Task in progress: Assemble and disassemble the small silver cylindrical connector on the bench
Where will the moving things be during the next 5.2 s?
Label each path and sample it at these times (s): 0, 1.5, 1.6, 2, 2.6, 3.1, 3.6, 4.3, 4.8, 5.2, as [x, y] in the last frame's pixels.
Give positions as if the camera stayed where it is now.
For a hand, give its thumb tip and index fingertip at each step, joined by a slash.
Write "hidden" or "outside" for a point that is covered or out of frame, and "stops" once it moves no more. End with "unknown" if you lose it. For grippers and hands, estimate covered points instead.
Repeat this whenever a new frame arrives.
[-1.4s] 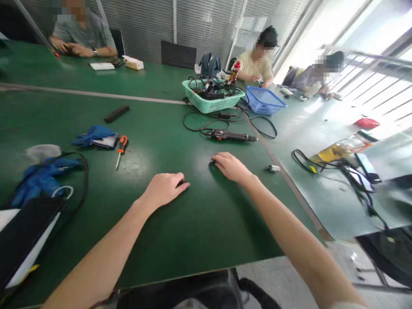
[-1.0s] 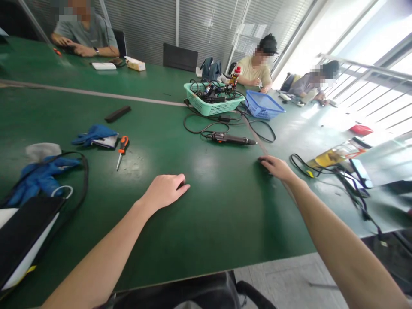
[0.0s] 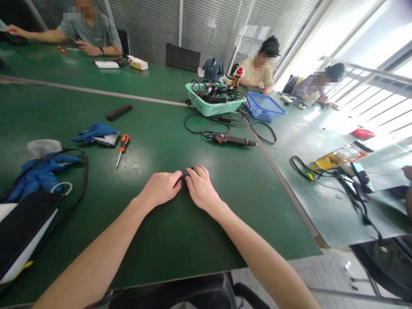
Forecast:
left hand: [182, 181]/[180, 180] [190, 188]/[189, 187] [190, 188]/[190, 188] [190, 189]/[190, 188] [187, 187]/[195, 174] [185, 185]/[193, 171] [190, 192]/[188, 192] stops
right hand: [189, 178]/[186, 169] [198, 189]/[193, 183] [198, 189]/[193, 183] [198, 191]/[194, 185] [200, 197]/[198, 194] [199, 197]/[197, 193] [199, 193]/[197, 188] [196, 193]/[193, 187] stops

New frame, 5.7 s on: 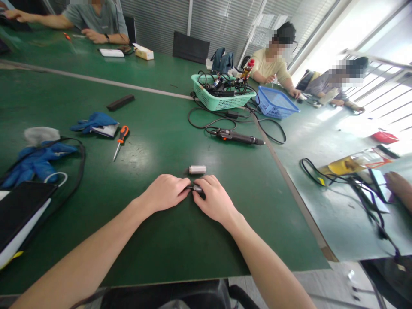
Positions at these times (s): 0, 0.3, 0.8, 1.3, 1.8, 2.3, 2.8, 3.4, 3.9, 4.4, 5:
short silver cylindrical connector: [197, 188] [197, 187] [197, 188] [197, 188] [202, 188] [243, 184] [271, 180] [276, 177] stops
longer silver cylindrical connector: [197, 170] [197, 170] [197, 170] [197, 170] [197, 170] [197, 170] [197, 170] [190, 179] [192, 184] stops
left hand: [188, 189]/[185, 190] [187, 188]/[184, 189] [187, 189]/[184, 190] [188, 190]/[185, 191] [191, 193]/[184, 189] [190, 193]/[184, 190] [187, 191]/[183, 191] [180, 182]/[181, 176] [184, 184]/[183, 182] stops
right hand: [196, 191]/[193, 186] [197, 192]/[193, 186] [197, 191]/[194, 186] [196, 191]/[194, 186] [202, 195]/[193, 191] [270, 180]/[262, 175] [264, 178]/[263, 166] [190, 184]/[187, 179] [191, 188]/[186, 179] stops

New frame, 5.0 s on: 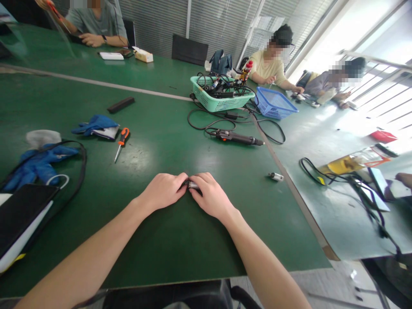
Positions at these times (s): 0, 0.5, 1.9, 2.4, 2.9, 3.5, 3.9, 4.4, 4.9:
longer silver cylindrical connector: [193, 185] [193, 185] [194, 185] [194, 184] [195, 185] [194, 184] [194, 185] [209, 168] [203, 169]
right hand: [193, 189]/[187, 181] [193, 189]/[188, 181] [193, 190]/[188, 181] [194, 189]/[189, 181] [194, 189]/[189, 181] [194, 189]/[189, 181] [195, 189]/[189, 179] [219, 172]/[206, 167] [269, 169]/[263, 163]

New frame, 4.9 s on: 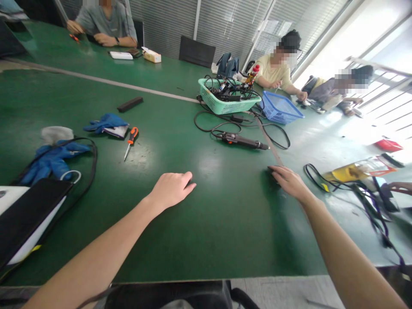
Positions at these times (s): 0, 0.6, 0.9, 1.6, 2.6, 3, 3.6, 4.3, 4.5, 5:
short silver cylindrical connector: hidden hidden hidden [204, 182] [206, 191] stops
longer silver cylindrical connector: [210, 170] [203, 171] [199, 172] [204, 173] stops
left hand: [195, 185]/[188, 183] [190, 181]/[185, 181] [186, 178]/[182, 178] [189, 182]/[197, 172] [191, 183]/[197, 175] [193, 192]/[192, 191] stops
right hand: [274, 174]/[268, 167] [213, 179]/[206, 169] [194, 182]/[188, 170] [204, 188]/[199, 179] [204, 194]/[199, 189] stops

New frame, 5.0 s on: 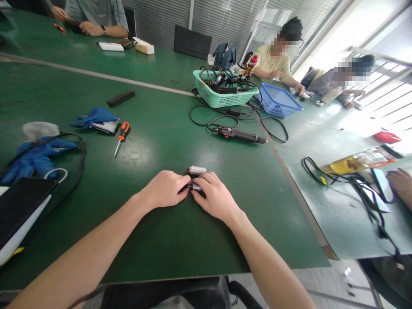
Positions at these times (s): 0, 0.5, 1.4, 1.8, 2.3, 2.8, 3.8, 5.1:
short silver cylindrical connector: [196, 186] [196, 186] [197, 186] [198, 186] [198, 186] [197, 185] hidden [281, 183]
longer silver cylindrical connector: [198, 170] [198, 170] [198, 170] [198, 170] [198, 170] [198, 170] [198, 170] [197, 185]
right hand: [195, 191]/[191, 185] [196, 191]/[192, 186] [197, 191]/[193, 184] [197, 191]/[193, 183] [197, 190]/[193, 184] [197, 191]/[192, 183] [267, 180]/[257, 173] [198, 193]/[191, 184]

